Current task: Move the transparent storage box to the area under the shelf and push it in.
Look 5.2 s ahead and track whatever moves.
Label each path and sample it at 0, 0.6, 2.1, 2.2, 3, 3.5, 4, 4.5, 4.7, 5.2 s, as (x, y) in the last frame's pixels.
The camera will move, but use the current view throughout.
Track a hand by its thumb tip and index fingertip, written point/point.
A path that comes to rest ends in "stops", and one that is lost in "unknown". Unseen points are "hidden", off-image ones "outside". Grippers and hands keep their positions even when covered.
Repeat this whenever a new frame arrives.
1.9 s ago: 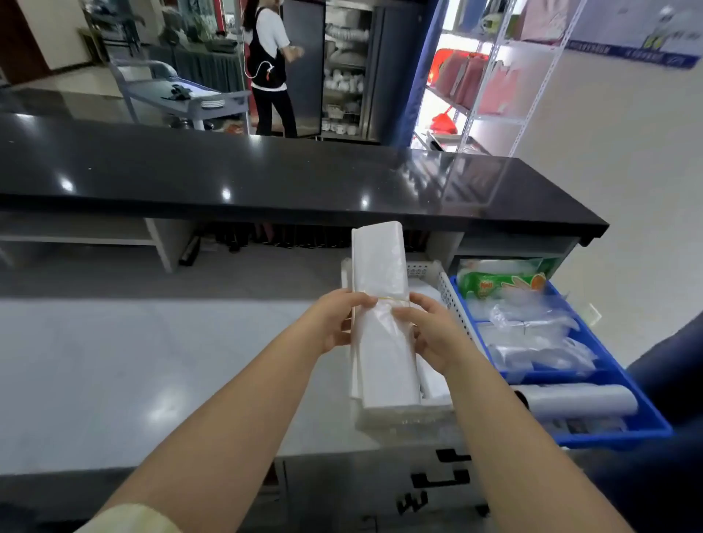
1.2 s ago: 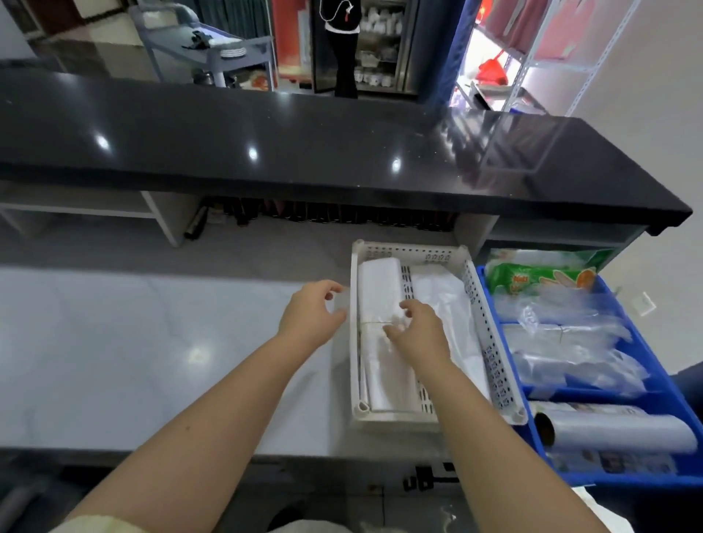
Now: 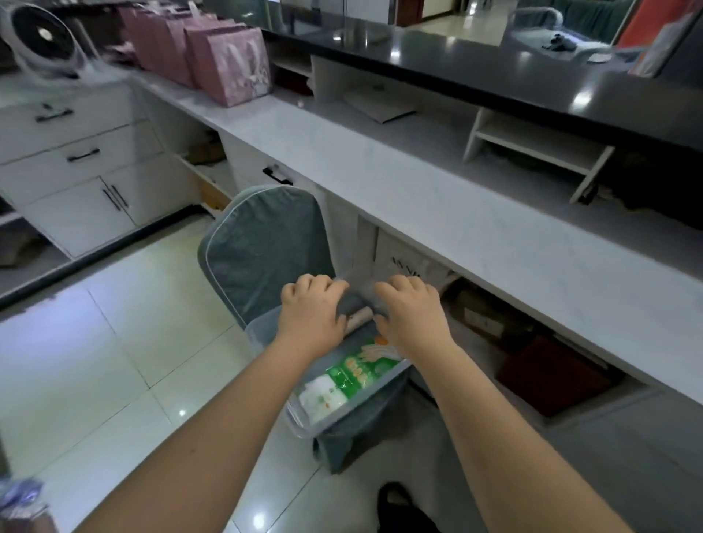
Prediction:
transparent storage box: (327, 365) (327, 365) (341, 367) (354, 396) outside hidden hidden hidden outside outside
left hand: (345, 316)/(343, 286) (331, 267)/(337, 248) (266, 337)/(296, 328) (280, 350)/(311, 346) outside unknown
right hand: (382, 315)/(380, 293) (357, 274)/(363, 258) (312, 462)/(344, 463) (313, 500)/(346, 515) unknown

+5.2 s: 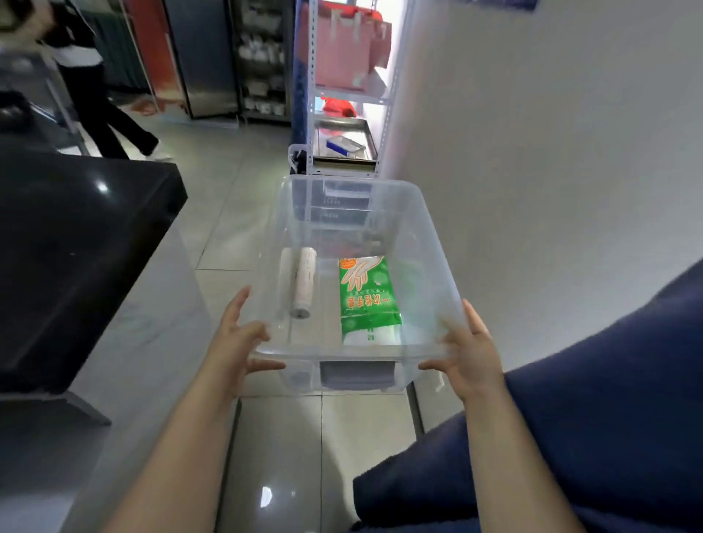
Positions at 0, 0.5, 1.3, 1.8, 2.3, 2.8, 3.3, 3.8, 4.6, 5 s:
transparent storage box: (354, 281) (327, 186) (250, 93) (220, 78) (236, 81) (260, 100) (266, 109) (270, 112) (272, 114) (288, 133)
left hand: (268, 332)/(252, 286) (274, 231)/(258, 204) (219, 123)/(204, 110) (192, 99)/(182, 87) (206, 90)/(206, 75) (227, 96)/(236, 91) (243, 103)/(253, 98) (244, 102)/(257, 101) (256, 103)/(267, 101) (273, 119)/(281, 118)
right hand: (441, 320)/(440, 301) (384, 214)/(384, 198) (286, 114)/(291, 102) (253, 96)/(259, 92) (256, 101)/(263, 90) (258, 111)/(273, 112) (245, 109)/(260, 111) (242, 110)/(257, 115) (243, 112)/(256, 116) (265, 134)/(278, 140)

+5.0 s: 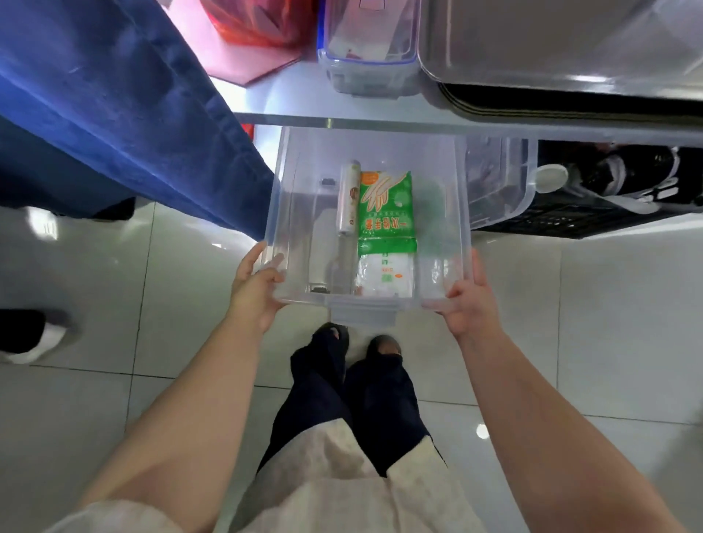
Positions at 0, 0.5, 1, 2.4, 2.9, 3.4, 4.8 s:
transparent storage box: (370, 218) (371, 189) (353, 179) (337, 174) stops
transparent box lid: (483, 178) (483, 178) (483, 178) (497, 182) (441, 186) (489, 201) (387, 231)
left hand: (282, 280)/(270, 243) (295, 209)/(297, 203) (283, 194)/(282, 187) (516, 203)/(537, 177) unknown
right hand: (443, 303)/(464, 255) (433, 248)/(451, 209) (418, 230)/(436, 189) (449, 218)/(438, 216) (444, 232)/(441, 226) (458, 267)/(462, 259) (419, 341)/(443, 324)

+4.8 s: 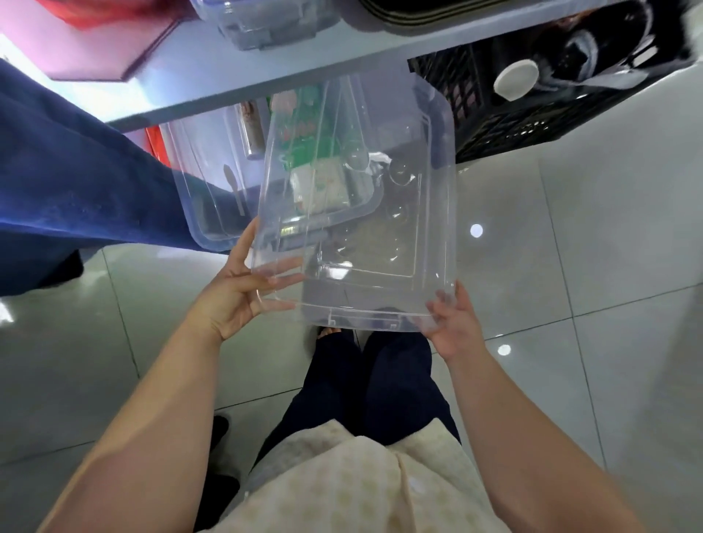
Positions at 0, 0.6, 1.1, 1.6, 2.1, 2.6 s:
transparent storage box: (269, 165) (269, 165) (269, 165) (301, 164) (302, 156) (300, 153)
transparent box lid: (357, 203) (283, 184) (271, 168) (273, 155) (275, 146) (280, 143)
left hand: (279, 286)/(265, 223) (204, 264)/(177, 222) (198, 235)/(184, 224) (202, 213)/(214, 222) (291, 233)/(277, 190) (288, 210)/(280, 174)
right hand: (429, 306)/(448, 279) (391, 226)/(411, 186) (376, 196)/(387, 170) (372, 171)/(375, 183) (325, 231)/(310, 173) (329, 200)/(318, 165)

